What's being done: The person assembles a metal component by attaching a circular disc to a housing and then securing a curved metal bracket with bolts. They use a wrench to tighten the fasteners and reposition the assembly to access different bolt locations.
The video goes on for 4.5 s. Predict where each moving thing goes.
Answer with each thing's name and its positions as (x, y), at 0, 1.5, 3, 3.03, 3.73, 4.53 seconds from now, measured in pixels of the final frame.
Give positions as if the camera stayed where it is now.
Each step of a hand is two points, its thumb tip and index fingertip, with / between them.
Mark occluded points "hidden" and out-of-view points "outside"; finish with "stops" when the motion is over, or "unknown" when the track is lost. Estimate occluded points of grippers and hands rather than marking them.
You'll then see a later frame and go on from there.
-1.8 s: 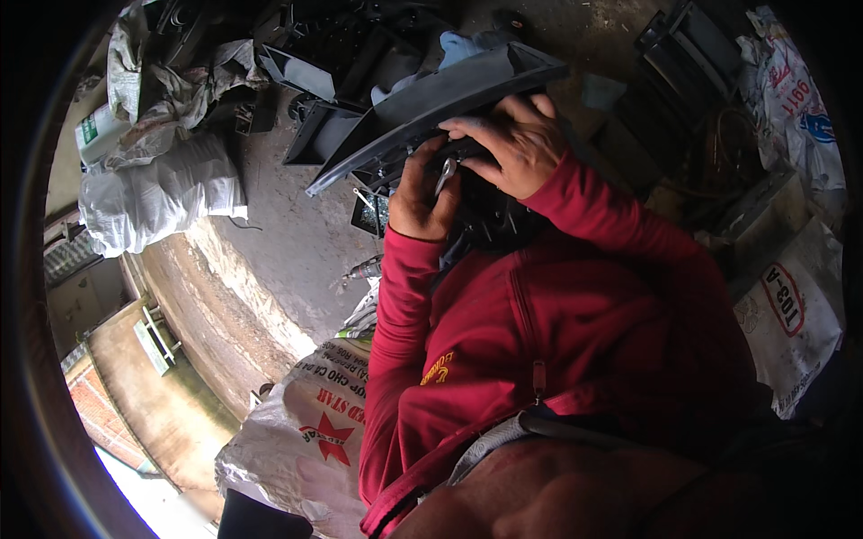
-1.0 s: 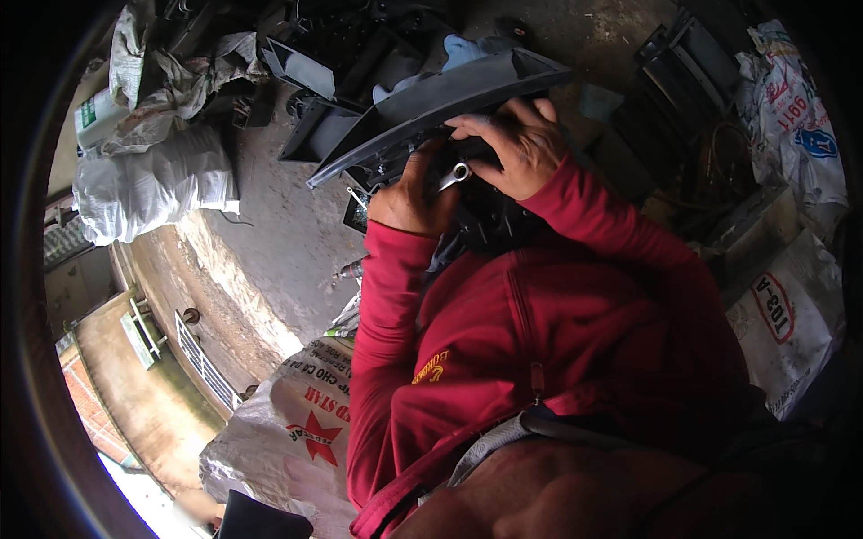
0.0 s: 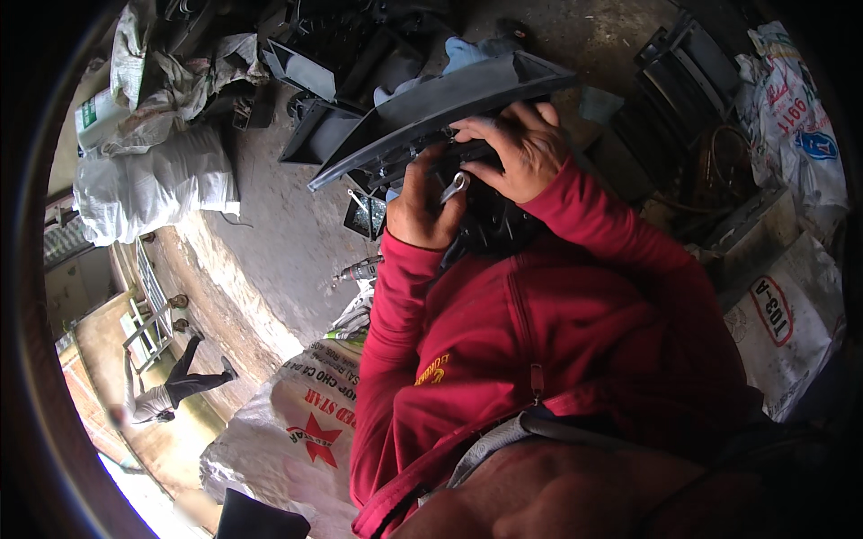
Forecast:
right hand: (474, 163)/(455, 121) (475, 165)/(456, 128) (482, 180)/(467, 140) (482, 178)/(467, 138) (476, 166)/(463, 124) (476, 165)/(454, 125)

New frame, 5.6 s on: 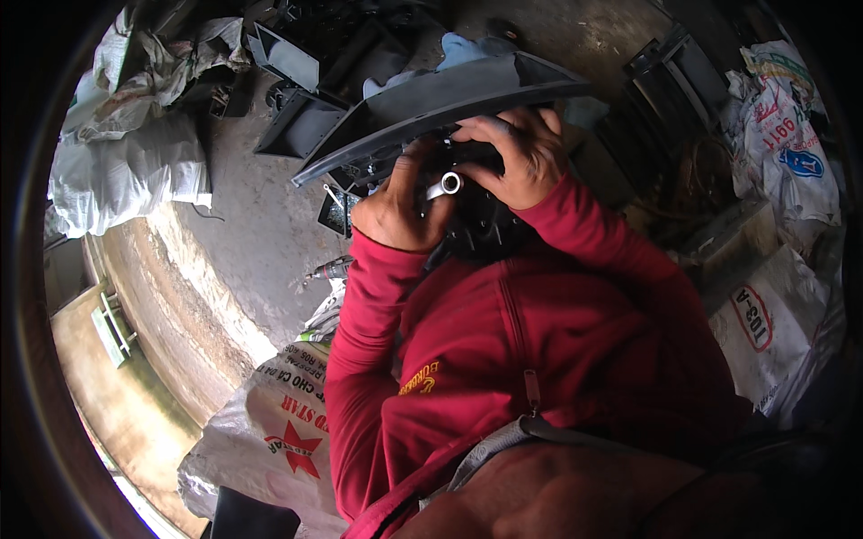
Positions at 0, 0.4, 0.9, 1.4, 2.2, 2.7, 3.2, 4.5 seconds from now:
silver combination wrench: (436, 191) (441, 199) (430, 202) (420, 195) (414, 190) (350, 211) (371, 201) (420, 178)
left hand: (446, 183)/(433, 140) (439, 187)/(427, 139) (426, 188)/(429, 142) (425, 179)/(426, 141) (419, 181)/(425, 141) (399, 180)/(390, 160) (414, 155)/(405, 151) (439, 138)/(433, 134)
right hand: (465, 163)/(455, 120) (466, 164)/(454, 120) (464, 162)/(459, 116) (460, 162)/(465, 125) (457, 164)/(466, 131) stops

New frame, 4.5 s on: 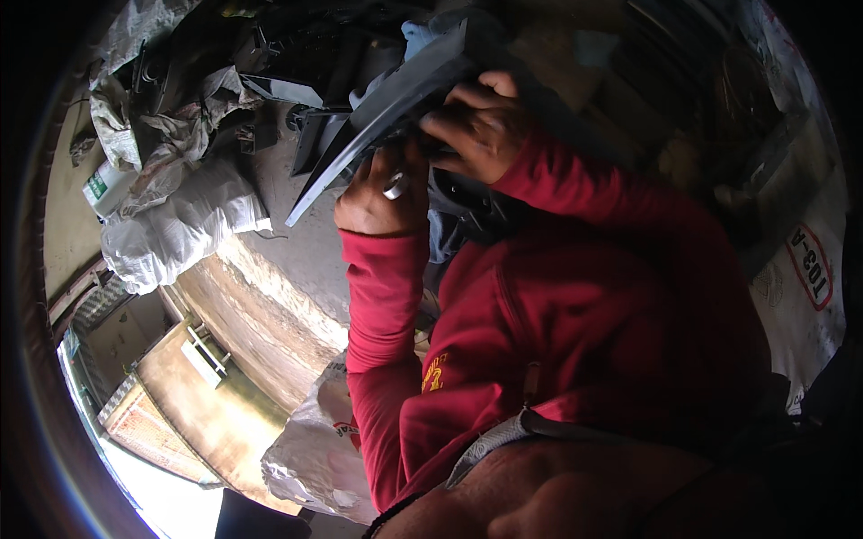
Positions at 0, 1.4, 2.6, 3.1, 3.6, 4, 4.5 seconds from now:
silver combination wrench: (398, 183) (339, 230) (372, 186) (344, 192) (448, 153) (342, 210) (426, 158)
left hand: (404, 142)/(398, 139) (357, 174)/(375, 164) (394, 150)/(391, 157) (370, 162)/(381, 152) (430, 135)/(417, 137) (352, 178)/(377, 166) (420, 135)/(405, 139)
right hand: (434, 159)/(424, 127) (431, 154)/(430, 129) (440, 150)/(442, 121) (441, 155)/(439, 130) (444, 142)/(437, 112) (438, 154)/(435, 121) (439, 149)/(434, 116)

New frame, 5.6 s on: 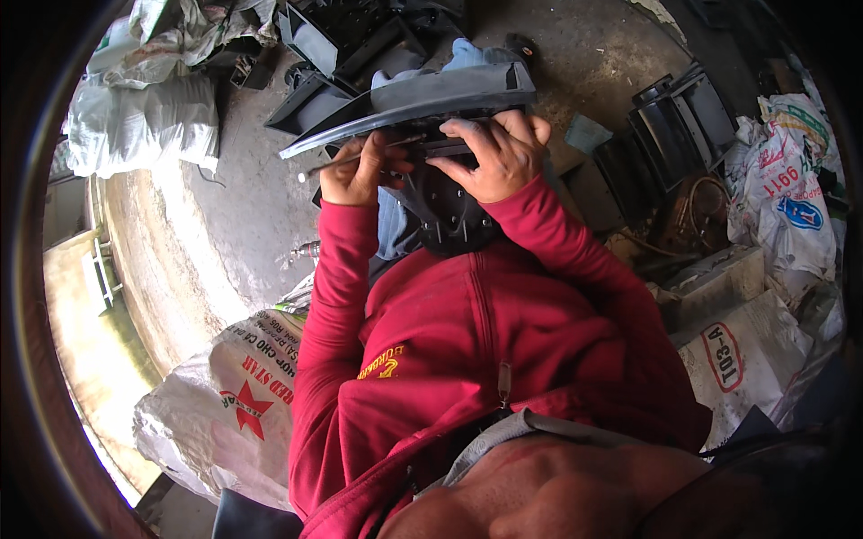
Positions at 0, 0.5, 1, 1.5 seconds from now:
silver combination wrench: (348, 160) (453, 149) (345, 168) (347, 146)
left hand: (374, 133)/(390, 138) (440, 141)/(427, 134) (385, 140)/(390, 146) (391, 128)/(395, 133)

